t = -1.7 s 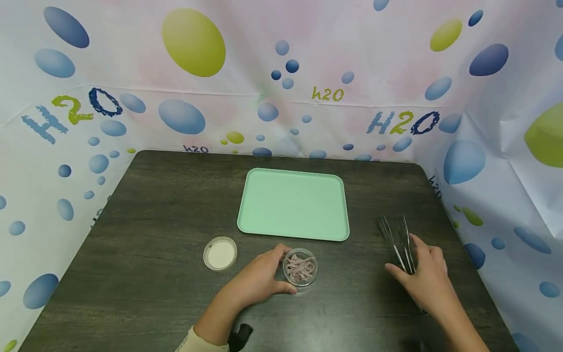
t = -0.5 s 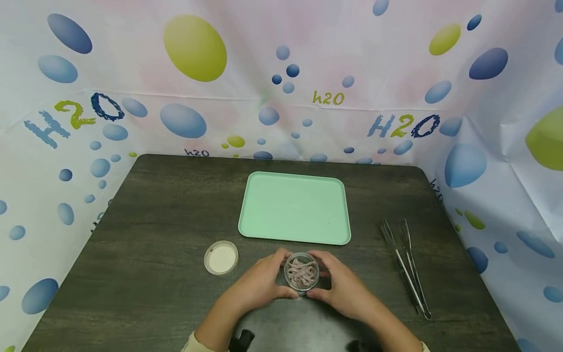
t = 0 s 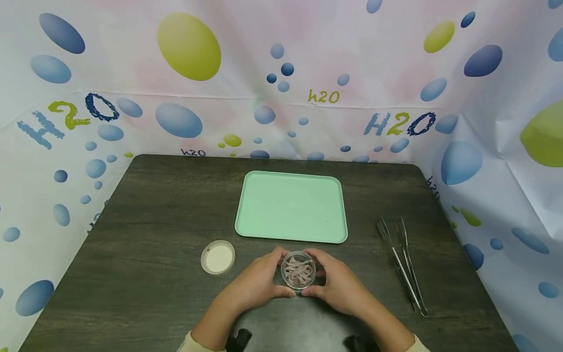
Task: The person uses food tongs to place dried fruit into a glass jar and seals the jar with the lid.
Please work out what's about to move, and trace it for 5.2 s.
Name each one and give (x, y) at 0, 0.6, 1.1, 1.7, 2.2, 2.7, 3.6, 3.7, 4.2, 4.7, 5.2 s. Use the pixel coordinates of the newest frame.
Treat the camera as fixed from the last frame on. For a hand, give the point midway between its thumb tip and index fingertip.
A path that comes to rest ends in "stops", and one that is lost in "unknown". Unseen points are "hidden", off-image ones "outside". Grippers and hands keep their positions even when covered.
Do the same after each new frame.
glass jar of dried fruit: (298, 272) (297, 272) (298, 273) (298, 273) (298, 270) (301, 264) (304, 271) (305, 271) (310, 272) (312, 278) (310, 280)
cream round jar lid: (217, 257) (217, 257) (217, 257) (219, 258) (222, 252) (249, 262) (281, 266) (284, 265) (289, 265) (290, 272) (289, 279)
left hand: (293, 277) (274, 264) (232, 256) (221, 259) (223, 256) (249, 262) (283, 258) (287, 259) (295, 261) (297, 271) (292, 283)

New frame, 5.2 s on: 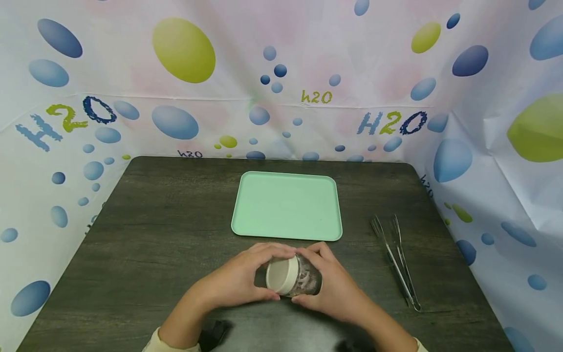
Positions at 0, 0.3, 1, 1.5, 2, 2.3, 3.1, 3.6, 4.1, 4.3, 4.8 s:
cream round jar lid: (282, 275) (283, 272) (286, 262) (288, 263) (287, 270) (286, 269) (288, 267) (289, 271) (288, 270) (288, 263) (290, 258)
left hand: (286, 279) (287, 280) (288, 259) (290, 261) (289, 270) (288, 268) (291, 268) (291, 273) (290, 270) stops

